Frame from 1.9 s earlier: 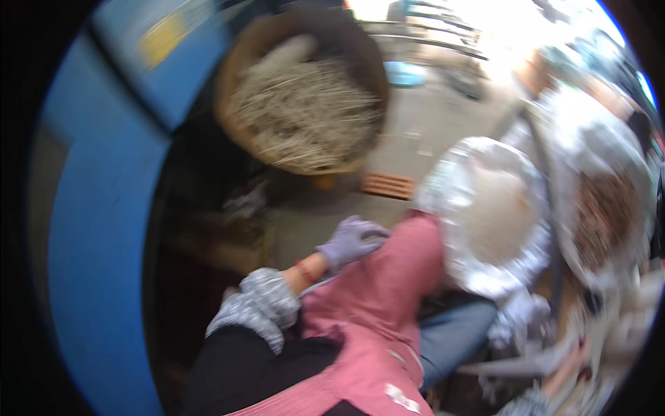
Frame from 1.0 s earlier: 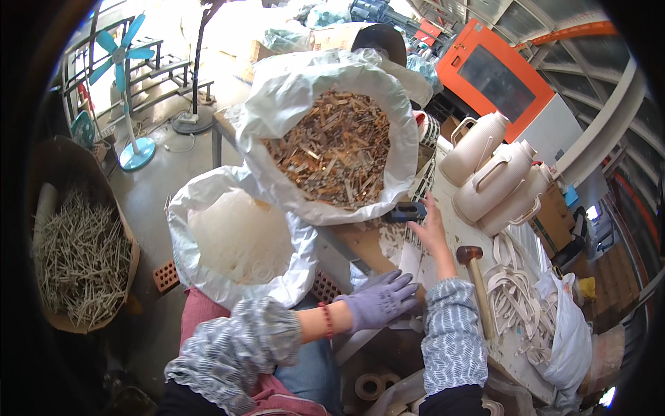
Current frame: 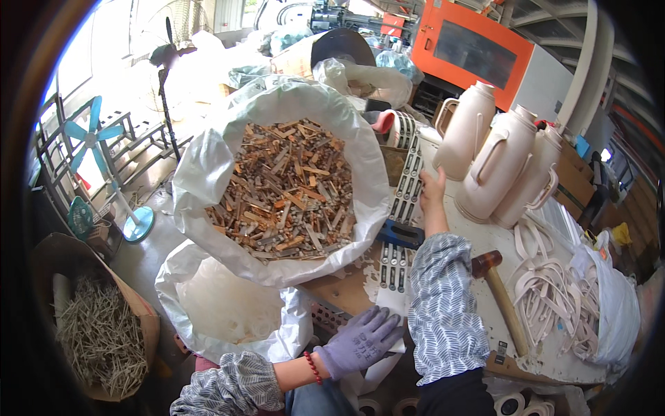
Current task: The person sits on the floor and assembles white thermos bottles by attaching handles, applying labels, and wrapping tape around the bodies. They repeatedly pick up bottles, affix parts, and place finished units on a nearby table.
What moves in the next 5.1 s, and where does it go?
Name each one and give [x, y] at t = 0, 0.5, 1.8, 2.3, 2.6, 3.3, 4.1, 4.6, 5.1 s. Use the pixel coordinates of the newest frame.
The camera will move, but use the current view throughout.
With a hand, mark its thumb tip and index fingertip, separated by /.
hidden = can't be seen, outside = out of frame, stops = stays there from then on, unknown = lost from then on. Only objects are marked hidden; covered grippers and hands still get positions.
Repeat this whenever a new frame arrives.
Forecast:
white thermos body: hidden hidden hidden hidden [219, 381] [232, 405] [225, 404] [234, 402] outside
long backing strip of labels: [394, 268] [392, 270] hidden [397, 319] stops
small dark brand label: hidden [426, 196] hidden [183, 340] [197, 356] [244, 398] [222, 390] [226, 386] hidden
left hand: [393, 352]/[402, 326] [389, 352]/[402, 333] outside unknown
right hand: [419, 172]/[437, 166] [418, 203]/[439, 173] [329, 277]/[327, 265] [203, 371]/[203, 341] [222, 359]/[230, 328] [250, 393]/[253, 390] [229, 386]/[233, 384] [224, 387]/[237, 377] [231, 391]/[226, 377]

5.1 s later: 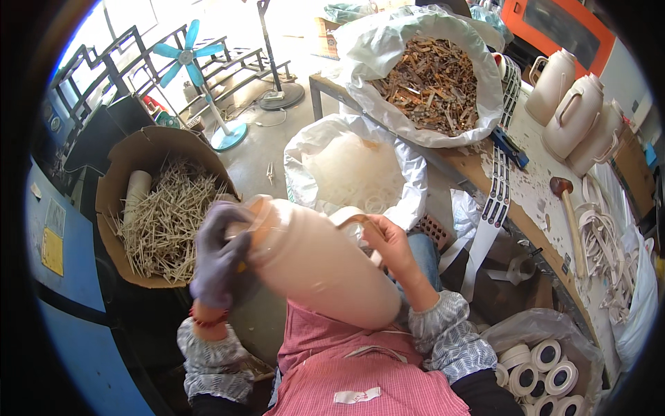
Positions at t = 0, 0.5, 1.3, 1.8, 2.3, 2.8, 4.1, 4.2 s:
white thermos body: [317, 265] [241, 257] [174, 233] [378, 217] [377, 212] [377, 218] [369, 317] [366, 319]
translucent sealing ring: hidden hidden [383, 176] [455, 189] [422, 201] hidden hidden hidden
left hand: [248, 225]/[246, 225] [165, 248]/[166, 235] [150, 199]/[128, 185] [408, 225]/[419, 186] [428, 228]/[430, 158] [432, 243]/[443, 185] [350, 280]/[355, 267] [348, 280]/[354, 268]
right hand: [361, 234]/[356, 224] [362, 199]/[362, 198] [382, 187]/[382, 187] [459, 190]/[450, 198] [431, 209]/[423, 202] [428, 226]/[426, 225] [423, 160]/[425, 155] [404, 199]/[405, 192]

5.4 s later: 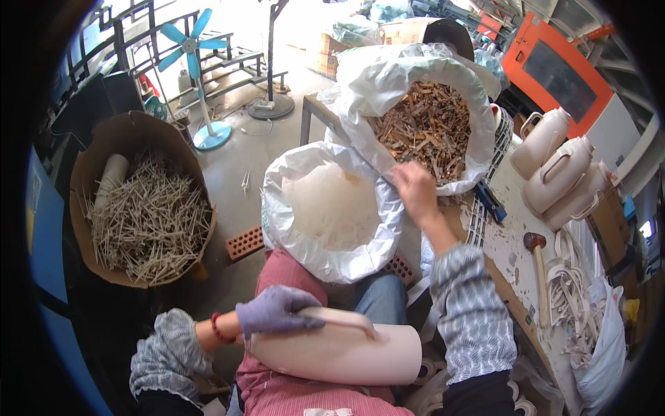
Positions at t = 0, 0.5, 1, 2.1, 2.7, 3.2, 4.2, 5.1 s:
white thermos body: [335, 352] [328, 337] [324, 342] [316, 335] [358, 339] [454, 283] [432, 278] [344, 235]
copper-coloured handle trim plate: hidden hidden [327, 297] [317, 365] [423, 292] [476, 241] [455, 231] [348, 229]
wooden-handled mallet: [539, 270] [539, 270] [539, 270] [539, 270] [539, 270] [533, 252] [535, 279] [535, 279]
left hand: [318, 325]/[316, 312] [300, 362]/[310, 340] [309, 306]/[309, 289] [293, 378]/[307, 354] [305, 351]/[309, 320] [405, 220]/[408, 217] [385, 207]/[396, 200] [271, 206]/[282, 210]
right hand: [392, 178]/[392, 176] [430, 145]/[433, 138] [326, 303]/[320, 295] [322, 378]/[316, 359] [356, 358]/[356, 336] [526, 241]/[541, 236] [542, 286]/[544, 286] [382, 403]/[377, 374]

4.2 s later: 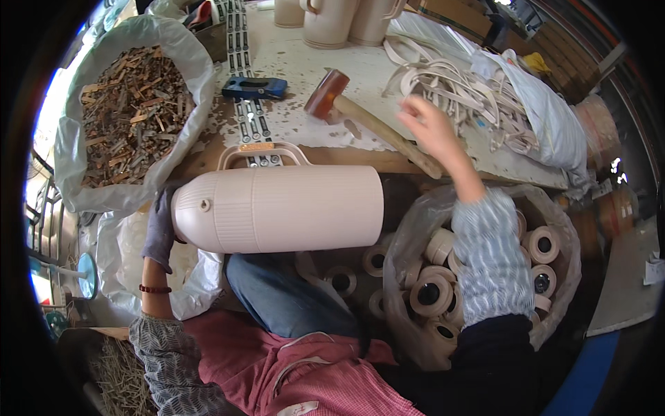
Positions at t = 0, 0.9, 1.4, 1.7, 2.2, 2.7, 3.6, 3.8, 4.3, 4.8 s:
white thermos body: [279, 208] [185, 255] [204, 315] [223, 316] [233, 353] [211, 326] [205, 393] [207, 378] [216, 376] [232, 398]
copper-coloured handle trim plate: [257, 147] [175, 255] [150, 308] hidden hidden hidden hidden hidden hidden hidden
round thermos base cap with black centre: hidden [313, 381] [213, 273] [210, 311] [231, 405] [201, 360] hidden hidden hidden hidden
white U-shaped carry handle: hidden hidden hidden hidden hidden hidden hidden hidden [498, 28] [136, 252]
left hand: [177, 206]/[178, 189] [130, 308]/[139, 296] [167, 382]/[167, 374] [213, 376]/[189, 361] [194, 370]/[197, 358] [172, 373]/[182, 362] outside/[143, 394] [198, 415]/[163, 393] [202, 388]/[195, 406] outside
right hand: [397, 116]/[402, 112] [344, 369]/[306, 358] [232, 300]/[215, 271] [240, 355]/[218, 328] outside [255, 410]/[233, 402] [251, 221]/[244, 212] [390, 102]/[390, 95] [488, 61]/[482, 66] [229, 313]/[211, 312]

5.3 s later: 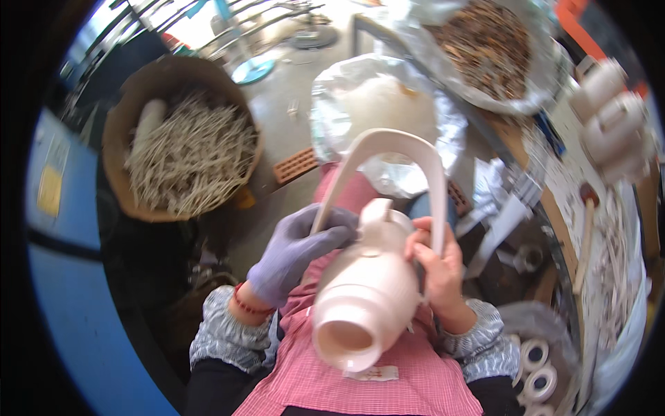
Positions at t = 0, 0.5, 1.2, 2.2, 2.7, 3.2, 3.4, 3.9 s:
white thermos body: [366, 291] [410, 299] [461, 301] [484, 203] [479, 198] [489, 206] [492, 209] [500, 193]
copper-coloured handle trim plate: hidden hidden hidden hidden [513, 171] [528, 184] [534, 190] [553, 209]
wooden-handled mallet: [587, 229] [587, 229] [587, 229] [576, 194] [562, 161] [582, 169] [553, 180] [580, 216]
round thermos base cap with black centre: hidden hidden hidden [481, 296] [480, 309] [494, 304] stops
white U-shaped carry handle: [387, 140] [413, 159] [238, 205] [412, 181] [395, 164] [416, 181] [420, 180] [428, 184]
left hand: [343, 244]/[350, 220] [385, 249]/[388, 237] [320, 159]/[304, 163] [421, 162]/[431, 161] [417, 162]/[433, 155] [433, 175]/[441, 169] [430, 175]/[438, 168] [463, 159]/[469, 150]
right hand: [419, 246]/[415, 223] [455, 243]/[447, 225] [409, 211]/[391, 206] [570, 194]/[575, 190] [555, 162]/[553, 159] [572, 165]/[572, 161] [550, 178]/[553, 174] [545, 211]/[547, 190]

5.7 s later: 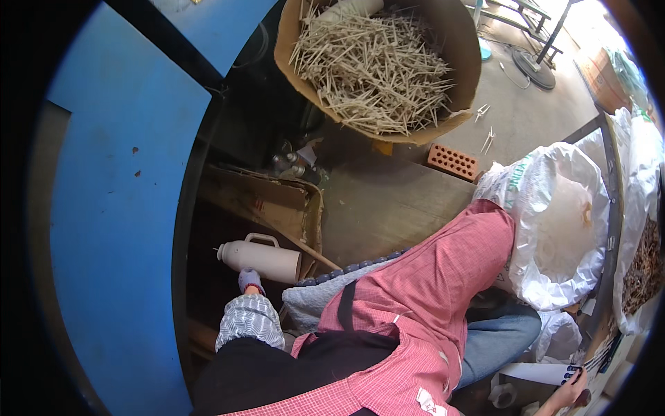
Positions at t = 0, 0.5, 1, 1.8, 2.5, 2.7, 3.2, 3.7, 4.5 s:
white thermos body: [261, 260] [257, 260] [362, 231] [500, 292] [511, 297] [510, 295] [512, 300] [503, 293] [531, 291]
small dark brand label: hidden hidden hidden [522, 350] [524, 289] [527, 283] [528, 284] [523, 279] hidden
left hand: [257, 265]/[257, 266] [297, 272]/[287, 251] [306, 197]/[319, 188] [562, 238]/[564, 233] [548, 256]/[564, 235] [540, 255]/[559, 239] [530, 275]/[557, 245] [568, 237]/[558, 218] [593, 245]/[578, 220]
right hand: [580, 369]/[585, 367] [573, 374]/[583, 370] [573, 368]/[576, 369] [524, 357]/[529, 361] [533, 295]/[535, 299] [537, 289]/[536, 295] [535, 290]/[534, 297] [540, 294]/[538, 296] [547, 308]/[547, 293]

